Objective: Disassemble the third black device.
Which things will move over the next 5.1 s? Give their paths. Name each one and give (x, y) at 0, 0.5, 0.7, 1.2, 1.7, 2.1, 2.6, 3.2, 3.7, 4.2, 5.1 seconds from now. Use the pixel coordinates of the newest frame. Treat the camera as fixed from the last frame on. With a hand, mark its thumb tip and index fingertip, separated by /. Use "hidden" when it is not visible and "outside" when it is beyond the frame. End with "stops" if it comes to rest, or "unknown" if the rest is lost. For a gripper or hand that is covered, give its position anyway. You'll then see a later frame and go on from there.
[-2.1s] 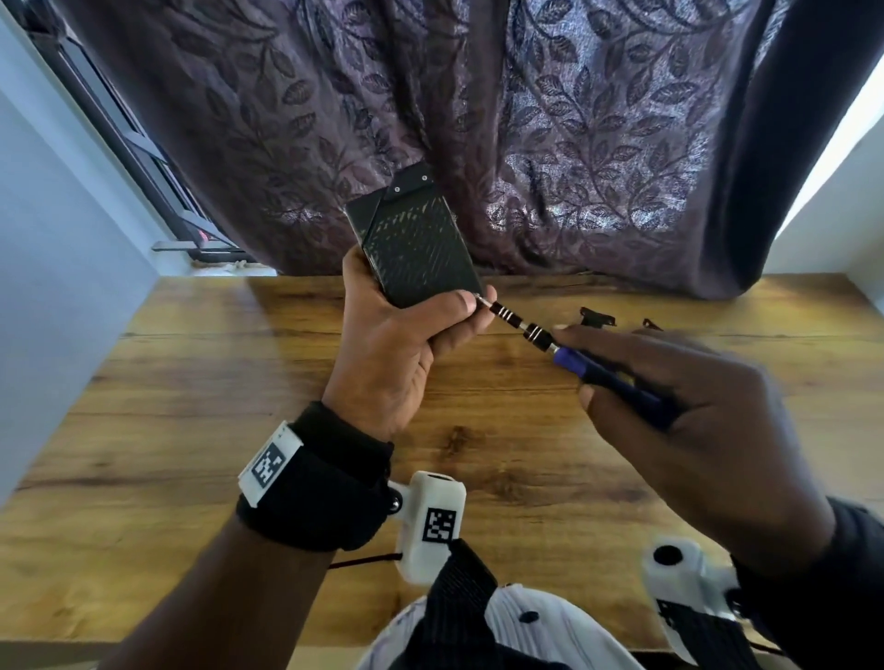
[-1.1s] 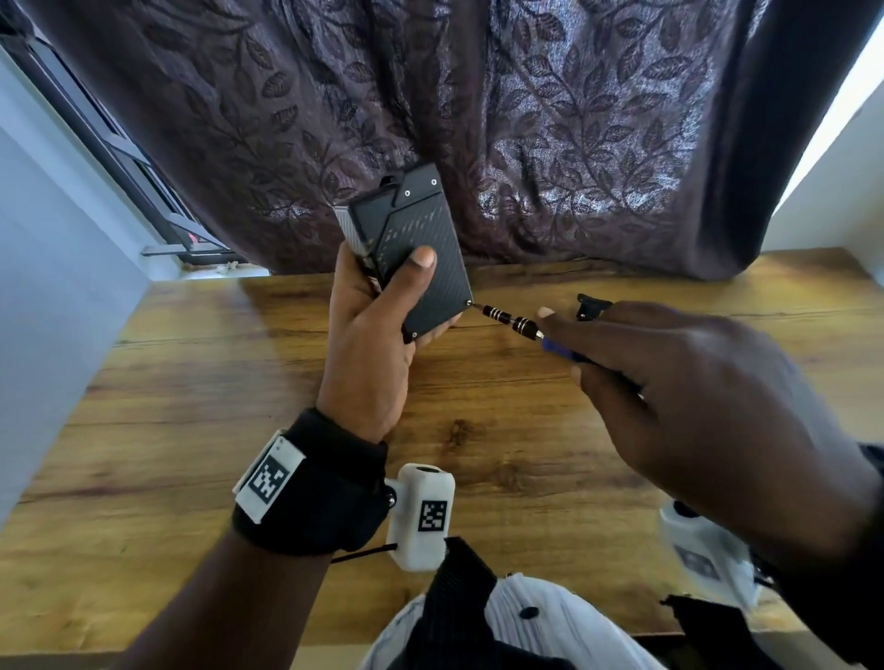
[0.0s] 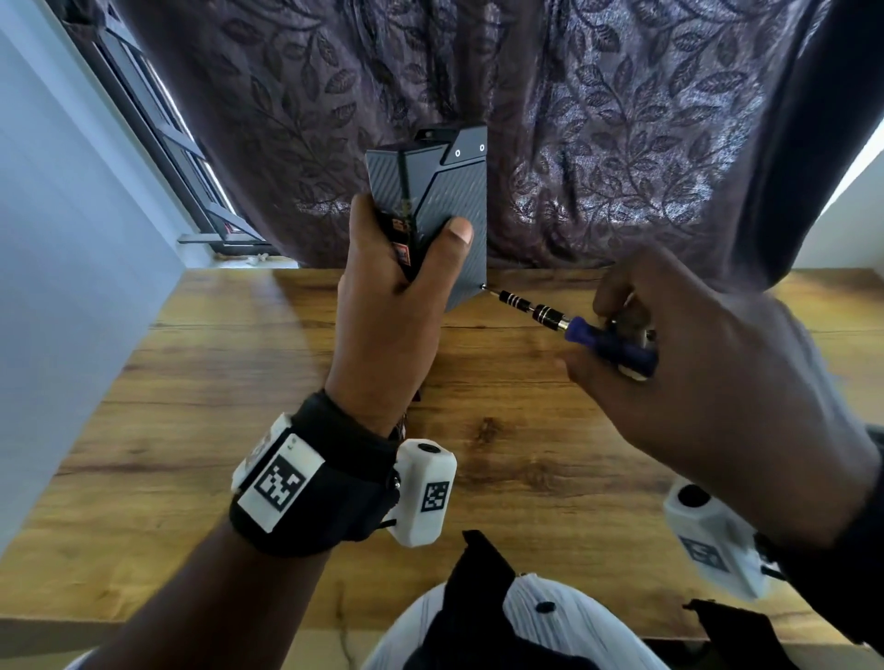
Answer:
black carbon-patterned box device: (431, 211) (386, 212) (376, 213) (348, 218) (360, 205) (365, 206) (363, 201) (388, 209) (384, 230) (383, 222) (387, 235)
blue-handled precision screwdriver: (580, 332) (527, 331) (497, 337) (463, 339) (466, 333) (467, 333) (468, 329) (465, 331) (477, 347) (482, 348) (484, 350)
left hand: (454, 220)/(423, 202) (405, 221)/(378, 199) (391, 227)/(367, 203) (363, 232)/(341, 210) (375, 222)/(351, 196) (382, 223)/(356, 198) (378, 217)/(352, 191) (396, 227)/(375, 197) (400, 248)/(376, 218) (405, 240)/(375, 212) (403, 251)/(382, 218)
right hand: (563, 348)/(604, 329) (506, 353)/(545, 337) (493, 314)/(538, 377) (436, 349)/(474, 349) (436, 359)/(485, 339) (434, 351)/(483, 337) (446, 334)/(482, 375) (453, 334)/(484, 381) (445, 345)/(492, 371) (449, 372)/(495, 356) (463, 359)/(500, 365)

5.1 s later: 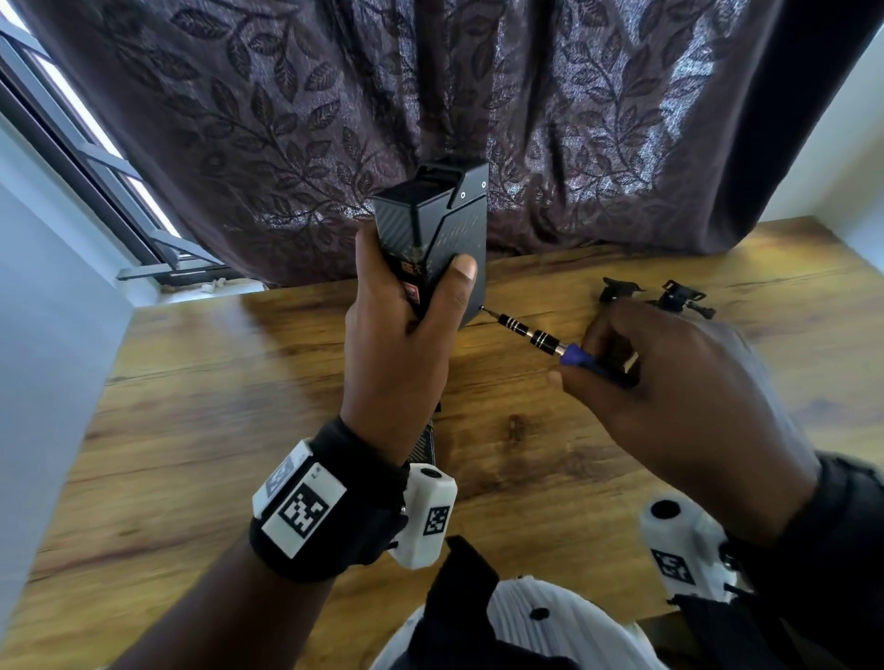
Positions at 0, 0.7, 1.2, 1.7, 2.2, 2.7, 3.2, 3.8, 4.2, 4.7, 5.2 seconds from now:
black carbon-patterned box device: (434, 243) (493, 270) (510, 294) (474, 300) (482, 288) (493, 261) (478, 273) (470, 279) (466, 283) (454, 287) (450, 292)
blue-handled precision screwdriver: (572, 355) (608, 383) (639, 397) (608, 384) (607, 383) (614, 362) (598, 399) (616, 397) (596, 384) (581, 385) (586, 382)
left hand: (458, 259)/(421, 225) (515, 281)/(485, 261) (527, 299)/(523, 284) (460, 283)/(503, 293) (456, 238)/(505, 262) (477, 221)/(527, 249) (455, 221)/(510, 247) (436, 232)/(508, 258) (442, 235)/(501, 260) (429, 240)/(486, 263) (423, 244)/(483, 269)
right hand: (551, 369)/(591, 368) (608, 384)/(629, 419) (635, 412)/(657, 419) (612, 398)/(624, 408) (620, 411)/(630, 403) (605, 394)/(635, 360) (628, 445)/(571, 395) (617, 443)/(615, 396) (607, 412)/(610, 406) (615, 438)/(574, 397) (600, 409)/(588, 381)

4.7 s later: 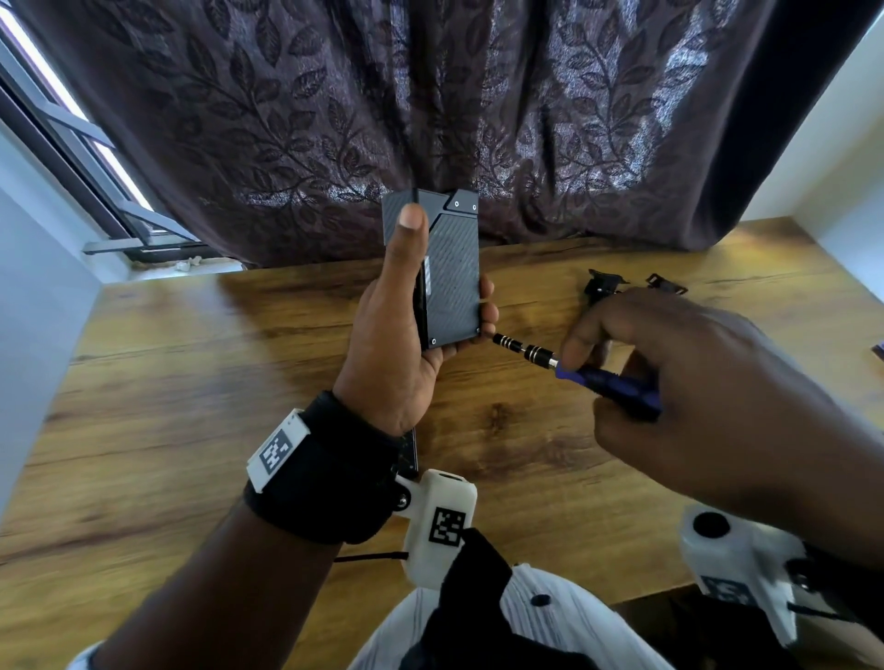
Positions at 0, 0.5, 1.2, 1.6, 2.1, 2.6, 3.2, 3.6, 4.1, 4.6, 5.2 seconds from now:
black carbon-patterned box device: (442, 268) (438, 272) (436, 261) (434, 260) (443, 266) (453, 264) (492, 285) (535, 252) (543, 245) (536, 226) (536, 220)
blue-handled precision screwdriver: (569, 370) (574, 367) (571, 361) (569, 358) (575, 364) (582, 365) (636, 383) (666, 353) (676, 335) (658, 311) (661, 315)
left hand: (418, 216)/(475, 244) (411, 219)/(472, 251) (408, 209)/(471, 247) (406, 212)/(470, 246) (413, 221)/(478, 249) (426, 219)/(488, 251) (473, 242)/(522, 264) (518, 206)/(567, 247) (530, 195)/(573, 231) (521, 180)/(563, 213) (520, 175)/(562, 215)
right hand: (601, 424)/(562, 382) (587, 394)/(576, 365) (561, 382)/(597, 375) (574, 364)/(597, 386) (576, 349)/(616, 394) (588, 364)/(630, 412) (615, 398)/(670, 408) (672, 349)/(705, 405) (684, 314)/(722, 365) (661, 303)/(695, 335) (649, 347)/(669, 306)

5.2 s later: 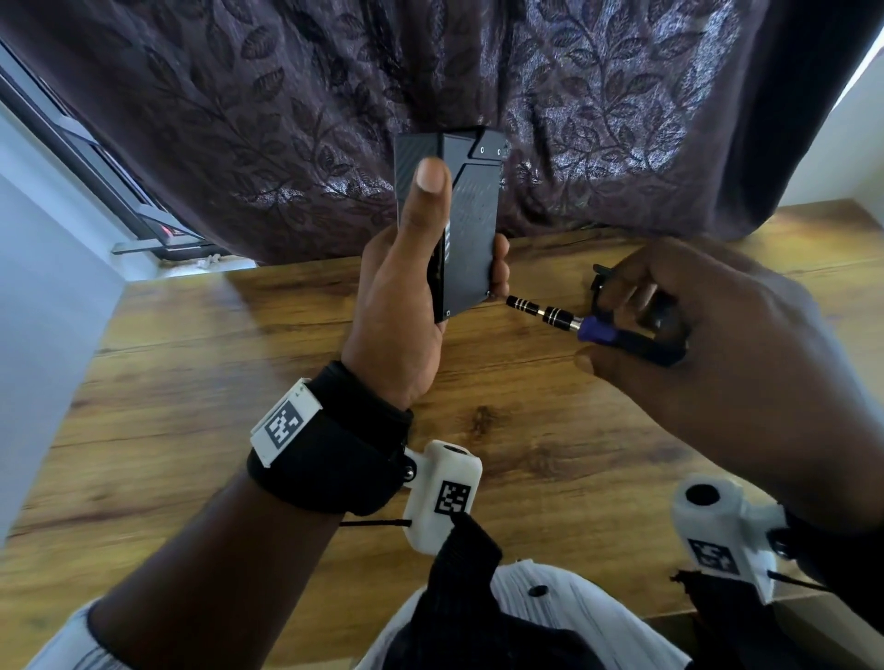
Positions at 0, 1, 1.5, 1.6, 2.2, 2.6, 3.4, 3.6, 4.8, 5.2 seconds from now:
black carbon-patterned box device: (459, 224) (458, 235) (468, 240) (475, 251) (445, 266) (455, 276) (433, 270) (434, 271) (441, 282) (444, 284)
blue-handled precision screwdriver: (593, 329) (601, 336) (600, 340) (595, 344) (578, 352) (593, 367) (621, 367) (576, 379) (535, 397) (538, 393)
left hand: (430, 177)/(493, 217) (427, 192)/(495, 216) (442, 198)/(498, 232) (450, 208)/(501, 241) (408, 226)/(476, 236) (416, 234)/(482, 243) (366, 238)/(470, 253) (360, 239)/(477, 251) (367, 246)/(470, 259) (374, 248)/(473, 260)
right hand: (576, 365)/(603, 319) (584, 368)/(620, 330) (583, 354)/(620, 344) (596, 318)/(629, 365) (576, 343)/(602, 365) (604, 383)/(619, 388) (623, 386)/(577, 339) (583, 404)/(540, 348) (548, 417)/(507, 359) (552, 416)/(511, 358)

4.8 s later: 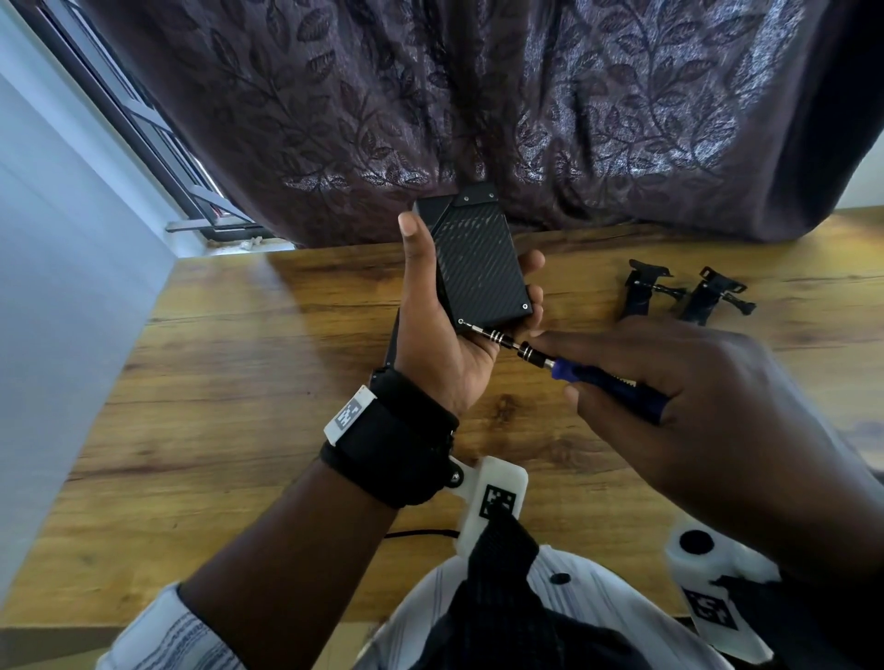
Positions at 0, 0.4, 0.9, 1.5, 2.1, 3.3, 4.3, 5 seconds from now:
black carbon-patterned box device: (475, 260) (478, 261) (484, 260) (482, 235) (479, 224) (470, 210) (474, 243) (479, 242)
blue-handled precision screwdriver: (564, 370) (568, 367) (581, 358) (581, 337) (587, 332) (583, 329) (569, 347) (570, 347)
left hand: (407, 219)/(506, 240) (413, 221)/(509, 241) (430, 223)/(498, 235) (441, 192)/(511, 216) (436, 181)/(507, 203) (422, 165)/(496, 199) (432, 201)/(499, 218) (440, 199)/(504, 219)
right hand: (576, 391)/(538, 333) (580, 390)/(542, 332) (588, 390)/(566, 356) (582, 370)/(608, 341) (583, 302)/(634, 359) (564, 352)/(592, 337) (563, 378)/(578, 354) (564, 319)/(614, 378)

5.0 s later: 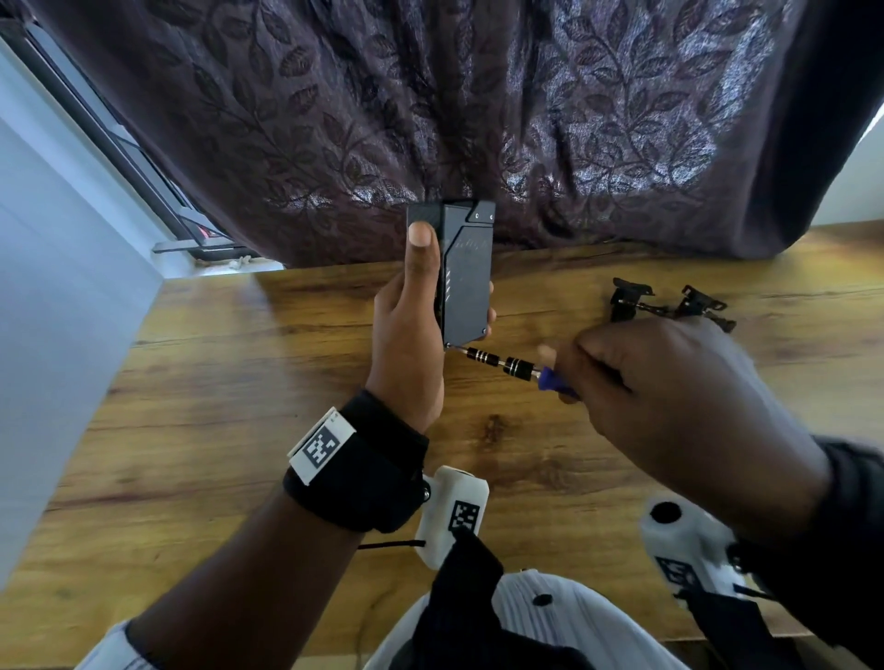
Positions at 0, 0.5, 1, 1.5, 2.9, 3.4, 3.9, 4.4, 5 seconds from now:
black carbon-patterned box device: (459, 272) (445, 268) (454, 286) (449, 281) (457, 264) (454, 257) (456, 232) (462, 244) (474, 235)
blue-handled precision screwdriver: (547, 378) (520, 372) (532, 379) (534, 374) (536, 365) (539, 364) (540, 350) (550, 352) (562, 348)
left hand: (419, 232)/(484, 249) (406, 228)/(469, 247) (401, 248)/(472, 260) (395, 242)/(471, 256) (404, 225)/(478, 242) (401, 220)/(478, 236) (403, 191)/(480, 211) (412, 204)/(487, 224) (421, 197)/(497, 212)
right hand: (539, 352)/(590, 409) (513, 379)/(543, 385) (516, 380)/(541, 385) (581, 415)/(524, 392) (532, 410)/(535, 361) (556, 401)/(537, 359) (550, 387)/(546, 344) (556, 376)/(563, 358) (572, 368)/(588, 360)

